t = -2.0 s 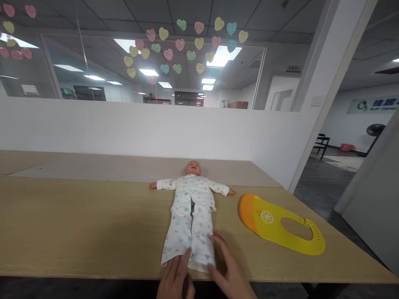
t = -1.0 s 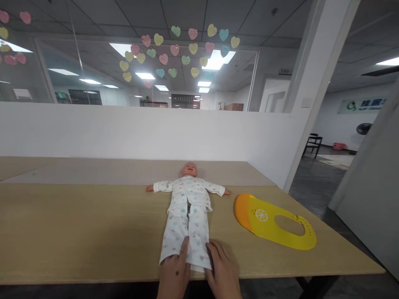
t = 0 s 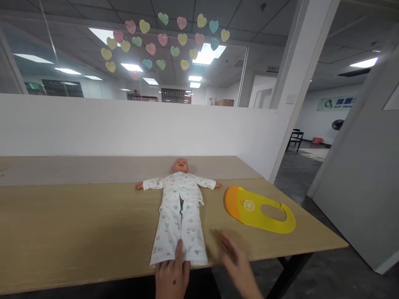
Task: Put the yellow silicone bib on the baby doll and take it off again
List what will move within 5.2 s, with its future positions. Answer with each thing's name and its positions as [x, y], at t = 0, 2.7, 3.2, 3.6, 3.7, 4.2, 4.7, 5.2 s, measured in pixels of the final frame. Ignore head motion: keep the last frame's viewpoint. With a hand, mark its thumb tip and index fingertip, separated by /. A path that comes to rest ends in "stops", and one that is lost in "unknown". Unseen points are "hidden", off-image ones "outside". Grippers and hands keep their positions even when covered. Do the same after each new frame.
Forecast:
yellow silicone bib: [255, 209] [182, 189] [182, 182] [182, 183] [181, 184] [183, 189] stops
left hand: [180, 259]/[181, 243] [165, 177]/[172, 171] [171, 165]/[172, 166] [173, 169]/[173, 171] [173, 169]/[174, 172] [172, 170]/[176, 170] stops
right hand: [216, 257]/[213, 236] [203, 160]/[194, 158] [189, 162]/[191, 164] unknown

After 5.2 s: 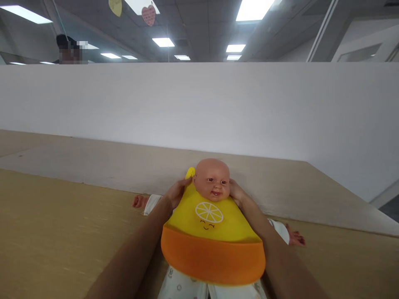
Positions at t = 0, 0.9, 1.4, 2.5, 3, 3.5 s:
left hand: [194, 180]/[201, 181] [197, 187]/[196, 174] [195, 186]/[196, 176] [195, 181]/[197, 177] [194, 178]/[193, 179] [194, 177]/[192, 180]
right hand: [216, 182]/[211, 180] [216, 184]/[211, 181] [217, 184]/[213, 181] [215, 184]/[215, 181] [216, 183]/[217, 185] [215, 183]/[217, 185]

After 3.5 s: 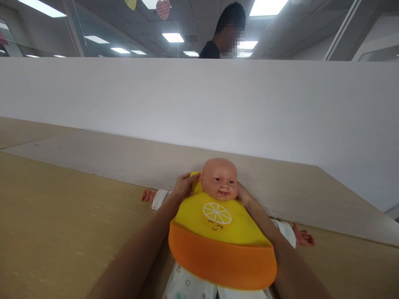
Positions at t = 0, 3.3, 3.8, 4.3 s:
left hand: [201, 175]/[198, 178] [198, 183]/[194, 185] [199, 185]/[199, 181] [199, 181]/[202, 185]

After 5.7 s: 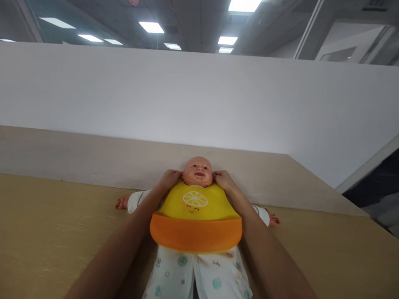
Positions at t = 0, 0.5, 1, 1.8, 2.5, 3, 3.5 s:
yellow silicone bib: [196, 216] [195, 214] [195, 205] stops
left hand: [184, 176]/[183, 181] [179, 188]/[179, 189] [175, 183]/[176, 182] [137, 206]/[150, 199] [146, 292]/[152, 267] [137, 281]/[148, 264] [134, 287]/[152, 256]
right hand: [214, 181]/[210, 183] [222, 196]/[219, 189] [222, 187]/[220, 184] [257, 218]/[246, 208] [239, 296]/[234, 258] [245, 289]/[239, 256] [242, 293]/[238, 253]

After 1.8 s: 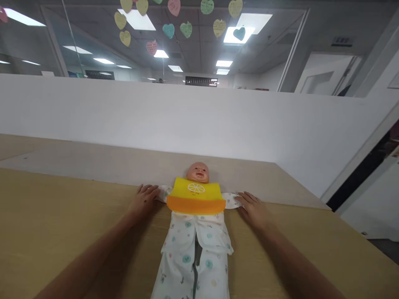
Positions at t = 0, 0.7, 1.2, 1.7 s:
left hand: [152, 198]/[161, 194] [163, 250]/[166, 237] [156, 245]/[163, 236] [155, 248]/[164, 232]
right hand: [243, 208]/[235, 200] [226, 253]/[223, 231] [230, 250]/[227, 231] [229, 254]/[228, 230]

